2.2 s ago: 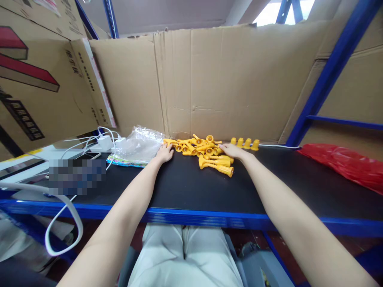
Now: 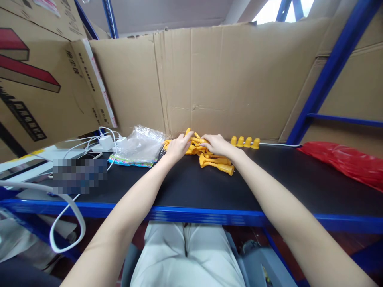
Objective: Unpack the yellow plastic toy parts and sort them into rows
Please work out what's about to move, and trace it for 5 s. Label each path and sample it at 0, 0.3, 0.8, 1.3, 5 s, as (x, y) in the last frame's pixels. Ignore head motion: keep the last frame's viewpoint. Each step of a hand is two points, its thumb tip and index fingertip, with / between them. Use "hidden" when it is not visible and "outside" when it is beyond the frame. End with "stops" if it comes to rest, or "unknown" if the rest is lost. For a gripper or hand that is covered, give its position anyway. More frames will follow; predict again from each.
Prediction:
yellow T-handle corkscrew: (189, 135) (192, 140) (191, 141) (182, 140) (167, 135)
yellow plastic cap: (206, 142) (206, 139) (207, 140) (208, 138) (227, 140)
left hand: (190, 142)/(192, 132) (191, 143)/(192, 138) (190, 144)/(190, 138) (182, 144)/(183, 141) (166, 140)/(169, 138)
right hand: (201, 143)/(200, 142) (206, 140)/(203, 139) (204, 142)/(203, 138) (207, 140)/(206, 136) (224, 146)/(224, 145)

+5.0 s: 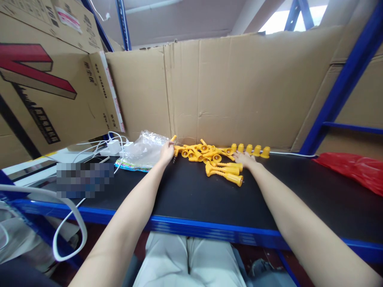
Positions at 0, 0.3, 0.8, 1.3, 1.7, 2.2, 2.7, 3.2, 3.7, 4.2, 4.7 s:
yellow T-handle corkscrew: hidden hidden hidden hidden (222, 151) (222, 151) (223, 149) (201, 130) (193, 143) (195, 146) (194, 147)
yellow plastic cap: hidden hidden hidden hidden (231, 154) (234, 152) (236, 149) (216, 136) (210, 145) stops
left hand: (171, 146)/(175, 144) (177, 152)/(180, 149) (181, 160)/(178, 151) (181, 159)/(179, 150) (177, 160)/(177, 151) (179, 158)/(179, 151) (180, 158)/(180, 151) (190, 143)/(191, 127) (192, 147)/(192, 141) (193, 150)/(193, 144) (193, 152)/(193, 149)
right hand: (231, 154)/(231, 153) (232, 155)/(232, 152) (233, 156)/(232, 153) (231, 158)/(231, 154) (234, 158)/(232, 156) (226, 152)/(226, 149) (230, 151)/(234, 148) (218, 141)/(216, 135) (208, 147)/(205, 142) (209, 147)/(207, 146) (209, 147)/(206, 147)

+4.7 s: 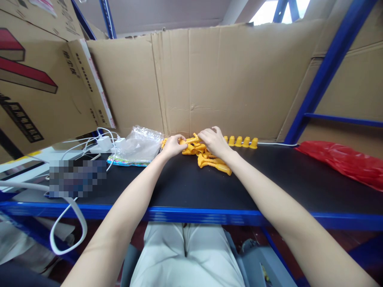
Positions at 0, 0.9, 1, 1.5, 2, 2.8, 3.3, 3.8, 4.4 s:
yellow T-handle corkscrew: (187, 140) (189, 140) (188, 140) (188, 140) (188, 140) (170, 137) (167, 140) (165, 137) (166, 140)
yellow plastic cap: (202, 140) (203, 139) (203, 139) (203, 139) (203, 139) (219, 143) (227, 144) stops
left hand: (186, 146)/(186, 142) (187, 142)/(187, 137) (186, 143)/(187, 137) (187, 144)/(187, 138) (186, 144)/(186, 139) (169, 141)/(170, 138) (167, 140)/(167, 138) (170, 143)/(170, 136) (172, 150)/(168, 141)

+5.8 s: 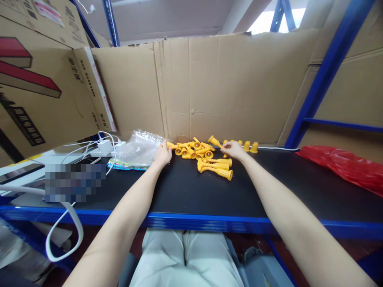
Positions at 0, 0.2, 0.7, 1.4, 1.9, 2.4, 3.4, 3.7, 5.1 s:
yellow T-handle corkscrew: (221, 147) (223, 144) (198, 142) (181, 138) (183, 141) (185, 143) (170, 140) (167, 141) (168, 142)
yellow plastic cap: (213, 140) (215, 132) (207, 129) (198, 137) (199, 141) (201, 142) (241, 145) (237, 148) (233, 148)
left hand: (169, 147)/(166, 140) (169, 143)/(166, 136) (199, 149)/(198, 145) (181, 143)/(181, 136) (182, 145)/(182, 139) (182, 147)/(182, 141) (172, 145)/(174, 141) (172, 143)/(173, 141) (170, 156)/(174, 146)
right hand: (221, 150)/(222, 150) (221, 144)/(221, 143) (196, 142)/(200, 141) (200, 132)/(202, 141) (201, 142)/(201, 140) (203, 146)/(200, 140) (240, 144)/(243, 142) (238, 152)/(240, 151) (237, 155)/(235, 155)

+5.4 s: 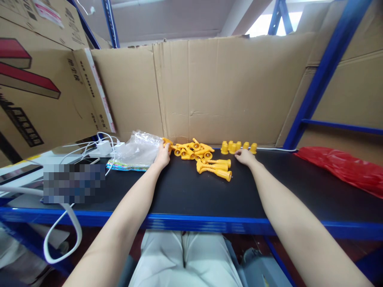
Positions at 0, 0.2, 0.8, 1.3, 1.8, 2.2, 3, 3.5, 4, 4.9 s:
yellow T-handle corkscrew: (208, 161) (208, 161) (208, 161) (208, 160) (196, 147) (188, 144) (190, 147) (189, 150) (178, 147) (157, 138)
yellow plastic cap: (226, 163) (226, 163) (226, 163) (224, 157) (211, 148) (203, 147) (205, 147) (204, 148) (216, 142) (242, 149)
left hand: (168, 153)/(172, 144) (170, 153)/(171, 143) (169, 158)/(175, 144) (170, 155)/(174, 146) (175, 144)/(178, 137) (188, 149)/(189, 141) (191, 151)/(190, 149) (188, 154)/(187, 149) (181, 150)/(180, 147) (164, 144)/(163, 137)
right hand: (236, 156)/(234, 155) (236, 156)/(234, 155) (217, 159)/(221, 160) (217, 162)/(219, 160) (207, 150)/(207, 149) (199, 149)/(197, 145) (207, 145)/(201, 145) (203, 150)/(199, 149) (216, 144)/(216, 140) (241, 156)/(241, 154)

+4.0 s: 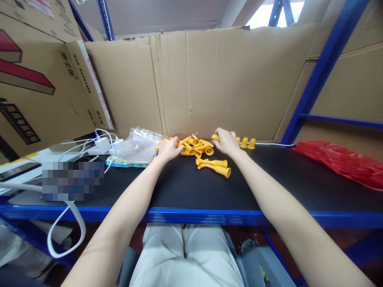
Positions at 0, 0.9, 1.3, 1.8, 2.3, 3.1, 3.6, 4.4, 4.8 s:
yellow T-handle corkscrew: (178, 143) (156, 135) (156, 135) (162, 141) (162, 142) (162, 142) (159, 146) hidden hidden
yellow plastic cap: (215, 138) (240, 145) stops
left hand: (181, 146)/(179, 143) (163, 140)/(162, 133) (161, 144)/(162, 136) (165, 153)/(166, 143) (166, 151)/(166, 142) (168, 152)/(172, 144) (171, 152)/(176, 144) (170, 149)/(167, 146) (171, 152)/(168, 148)
right hand: (215, 140)/(215, 136) (240, 151)/(240, 150) (241, 150)/(240, 151) (237, 147)/(236, 148) (235, 149)/(233, 150) (226, 146)/(225, 149) (225, 146)/(224, 149) (180, 150)/(178, 148) (176, 151)/(174, 147)

